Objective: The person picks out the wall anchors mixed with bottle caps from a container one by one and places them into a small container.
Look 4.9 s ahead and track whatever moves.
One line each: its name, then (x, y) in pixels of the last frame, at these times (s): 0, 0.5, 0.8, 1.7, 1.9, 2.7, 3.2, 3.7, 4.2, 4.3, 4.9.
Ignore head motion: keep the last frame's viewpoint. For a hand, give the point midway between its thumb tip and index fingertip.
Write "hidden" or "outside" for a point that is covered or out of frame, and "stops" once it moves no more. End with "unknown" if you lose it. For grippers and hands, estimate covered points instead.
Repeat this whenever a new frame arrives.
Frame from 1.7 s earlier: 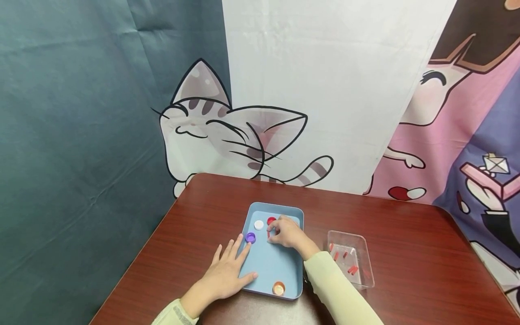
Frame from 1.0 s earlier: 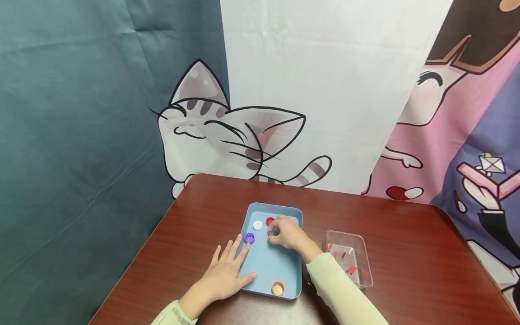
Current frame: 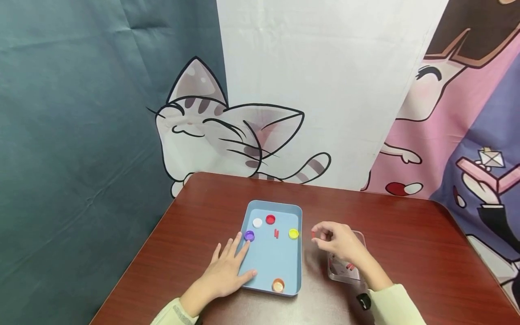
red wall anchor: (313, 235) (340, 242) (346, 241) (340, 253) stops
right hand: (314, 240) (340, 247) (348, 246) (323, 232) (315, 231) (298, 230) (286, 230) (278, 232) (275, 235) stops

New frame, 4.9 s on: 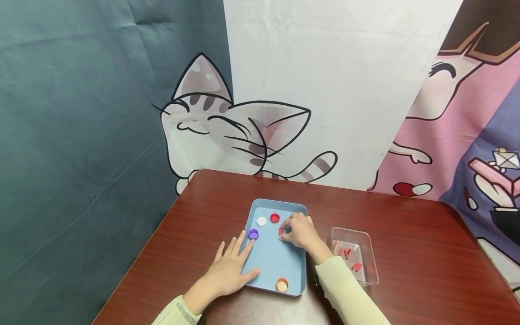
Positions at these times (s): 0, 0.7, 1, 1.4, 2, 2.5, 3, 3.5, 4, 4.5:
red wall anchor: (282, 231) (285, 228) (295, 229) (307, 232) (337, 235) (352, 240) hidden hidden hidden hidden
right hand: (280, 236) (284, 232) (294, 233) (308, 236) (337, 241) (352, 244) (347, 240) (314, 232) (300, 228) (291, 228)

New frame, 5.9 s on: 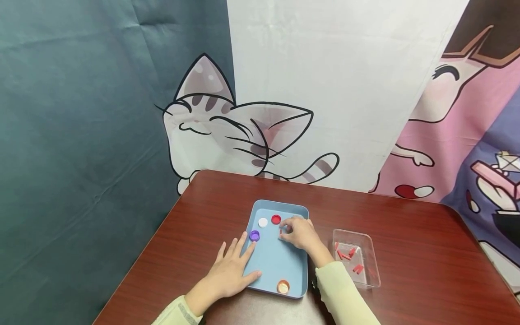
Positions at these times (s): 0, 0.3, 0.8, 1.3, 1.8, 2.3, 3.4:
red wall anchor: (280, 232) (280, 232) (280, 231) (285, 230) (309, 235) (337, 244) hidden
right hand: (279, 234) (279, 234) (279, 235) (285, 233) (310, 240) (338, 248) unknown

